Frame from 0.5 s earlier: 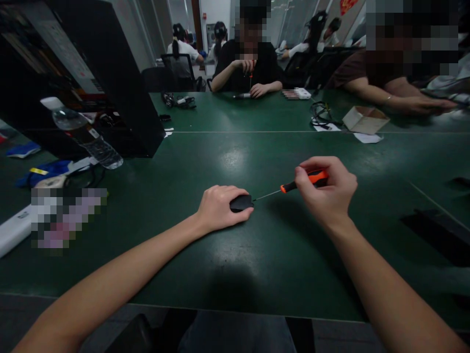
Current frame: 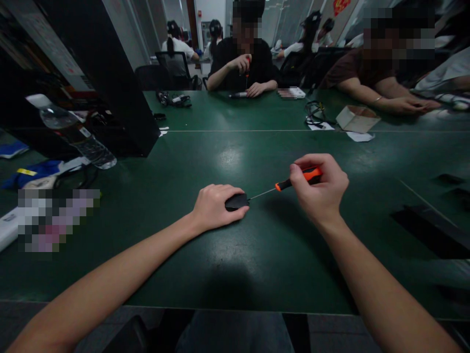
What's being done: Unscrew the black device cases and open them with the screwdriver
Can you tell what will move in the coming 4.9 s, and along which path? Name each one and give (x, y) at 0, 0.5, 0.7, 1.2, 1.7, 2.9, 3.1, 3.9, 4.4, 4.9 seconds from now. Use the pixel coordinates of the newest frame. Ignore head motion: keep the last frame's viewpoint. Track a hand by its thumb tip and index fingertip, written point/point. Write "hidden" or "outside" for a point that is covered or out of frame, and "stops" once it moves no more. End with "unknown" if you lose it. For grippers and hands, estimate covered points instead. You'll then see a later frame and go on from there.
orange and black screwdriver: (288, 182) (283, 181) (283, 181) (282, 181) (268, 187) (251, 192) (250, 192) (257, 190) hidden hidden
black device case with circuit board: (236, 204) (238, 203) (239, 203) (240, 204) (239, 205) (227, 206) (226, 207) (225, 209) (217, 205) (230, 201)
black case cover: (236, 200) (238, 200) (238, 200) (238, 200) (237, 200) (228, 200) (227, 200) (227, 202) (216, 183) (214, 181)
left hand: (247, 208)/(244, 195) (248, 209)/(244, 194) (249, 210)/(243, 194) (250, 211)/(243, 193) (247, 211)/(244, 193) (225, 209)/(225, 193) (225, 210)/(226, 193) (225, 211)/(226, 194) (210, 180)/(214, 190) (207, 176)/(212, 182)
right hand: (291, 167)/(294, 167) (285, 165)/(291, 170) (287, 166)/(295, 172) (281, 166)/(290, 173) (269, 171)/(273, 182) (252, 196)/(248, 193) (251, 197)/(247, 194) (256, 195)/(254, 192) (233, 214)/(232, 192) (233, 215)/(232, 197)

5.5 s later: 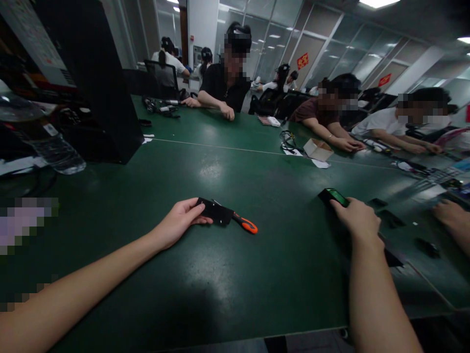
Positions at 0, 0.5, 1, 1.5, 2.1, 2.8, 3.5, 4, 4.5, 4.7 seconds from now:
black case cover: (215, 212) (222, 222) (283, 188) (338, 197) (334, 198) (332, 197) (334, 197) (339, 202) stops
black device case with circuit board: (389, 257) (389, 257) (389, 257) (389, 257) (389, 257) hidden hidden (361, 259) (212, 253) (205, 245)
black case cover: (393, 254) (393, 254) (393, 254) (393, 254) (393, 254) hidden hidden (365, 254) (210, 249) (204, 239)
left hand: (209, 206)/(213, 207) (214, 222)/(222, 224) (211, 219)/(217, 214) (211, 222)/(218, 222) (212, 224)/(219, 228) (213, 225)/(220, 229) (213, 226)/(220, 229) (209, 224)/(218, 214) (216, 228)/(221, 214) (219, 245)/(224, 227)
right hand: (331, 200)/(338, 204) (236, 213)/(228, 199) (284, 194)/(284, 183) (335, 196)/(343, 196) (335, 196)/(336, 196) (336, 197)/(335, 194) (333, 201)/(339, 188) (359, 254)/(362, 237) (233, 249)/(227, 229) (244, 229)/(240, 213)

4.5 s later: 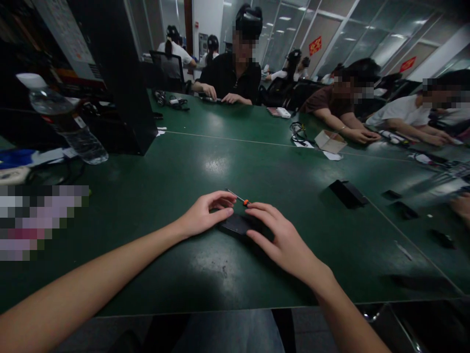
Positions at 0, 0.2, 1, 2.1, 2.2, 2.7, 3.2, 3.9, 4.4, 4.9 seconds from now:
orange and black screwdriver: (246, 203) (251, 206) (263, 161) (260, 166) (258, 166) (259, 170) (258, 169) (256, 171) (250, 176) (244, 171)
black device case with circuit board: (239, 227) (231, 221) (239, 191) (239, 196) (240, 196) (238, 197) (238, 197) (238, 197) (237, 197) (241, 198)
black case cover: (239, 223) (231, 215) (240, 186) (240, 190) stops
left hand: (233, 211)/(237, 199) (236, 226)/(240, 211) (239, 199)/(238, 190) (238, 203)/(238, 193) (238, 203)/(238, 193) (233, 206)/(233, 192) (234, 206)/(234, 193) (234, 207)/(234, 193) (234, 207)/(234, 192) (231, 198)/(237, 196)
right hand: (251, 229)/(244, 212) (258, 214)/(254, 200) (259, 154)/(265, 155) (256, 158)/(262, 159) (255, 159)/(261, 159) (259, 164)/(253, 166) (256, 173)/(243, 163) (251, 166)/(247, 163) (244, 171)/(240, 171) (234, 180)/(223, 151)

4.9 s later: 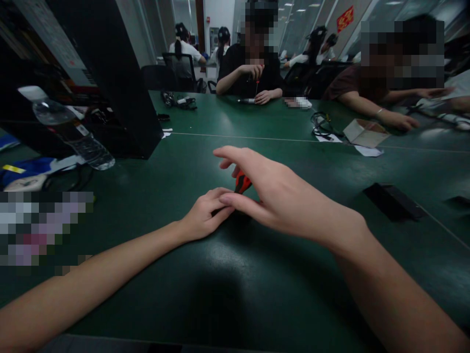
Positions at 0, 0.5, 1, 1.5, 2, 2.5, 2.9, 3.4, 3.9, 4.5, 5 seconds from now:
orange and black screwdriver: (241, 183) (240, 188) (246, 191) (250, 193) (291, 202) (285, 204) (271, 210) (265, 206) (263, 206) (258, 205) (253, 201)
left hand: (232, 209)/(240, 206) (233, 208)/(238, 210) (241, 223)/(240, 202) (241, 220)/(243, 198) (242, 219)/(240, 205) (242, 219)/(239, 205) (242, 217)/(239, 205) (244, 231)/(241, 204) (239, 217)/(238, 203) (240, 221)/(240, 202) (237, 223)/(239, 202)
right hand: (226, 196)/(211, 159) (241, 194)/(223, 195) (229, 191)/(212, 191) (243, 186)/(256, 187) (291, 190)/(308, 203) (284, 192)/(297, 203) (266, 196)/(275, 206) (261, 192)/(266, 201) (260, 192)/(266, 201) (257, 203)/(266, 206) (257, 209)/(250, 201)

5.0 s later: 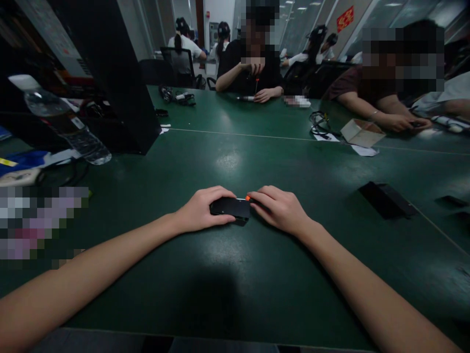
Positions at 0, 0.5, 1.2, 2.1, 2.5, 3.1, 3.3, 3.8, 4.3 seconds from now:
right hand: (254, 206)/(248, 198) (249, 210)/(240, 204) (259, 199)/(254, 194) (257, 200)/(252, 194) (259, 197)/(254, 191) (247, 225)/(240, 201) (238, 224)/(231, 208) (242, 221)/(231, 204) (242, 221)/(231, 206)

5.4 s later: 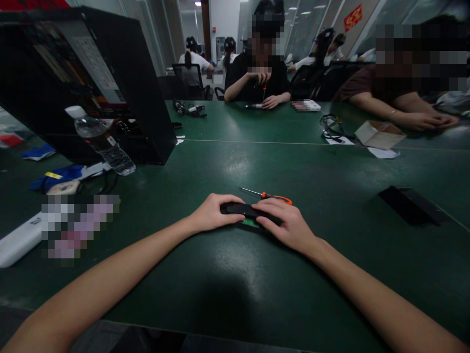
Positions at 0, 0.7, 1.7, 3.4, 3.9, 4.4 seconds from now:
black device case with circuit board: (251, 221) (248, 219) (234, 217) hidden (466, 269) (466, 269)
black case cover: (245, 210) (245, 205) (239, 189) (253, 210) (263, 215) outside
left hand: (245, 219)/(245, 207) (239, 212)/(250, 201) (234, 187)/(234, 192) (245, 203)/(243, 201) (247, 214)/(248, 208) (239, 197)/(240, 195)
right hand: (258, 218)/(251, 209) (264, 207)/(255, 204) (238, 228)/(228, 211) unknown

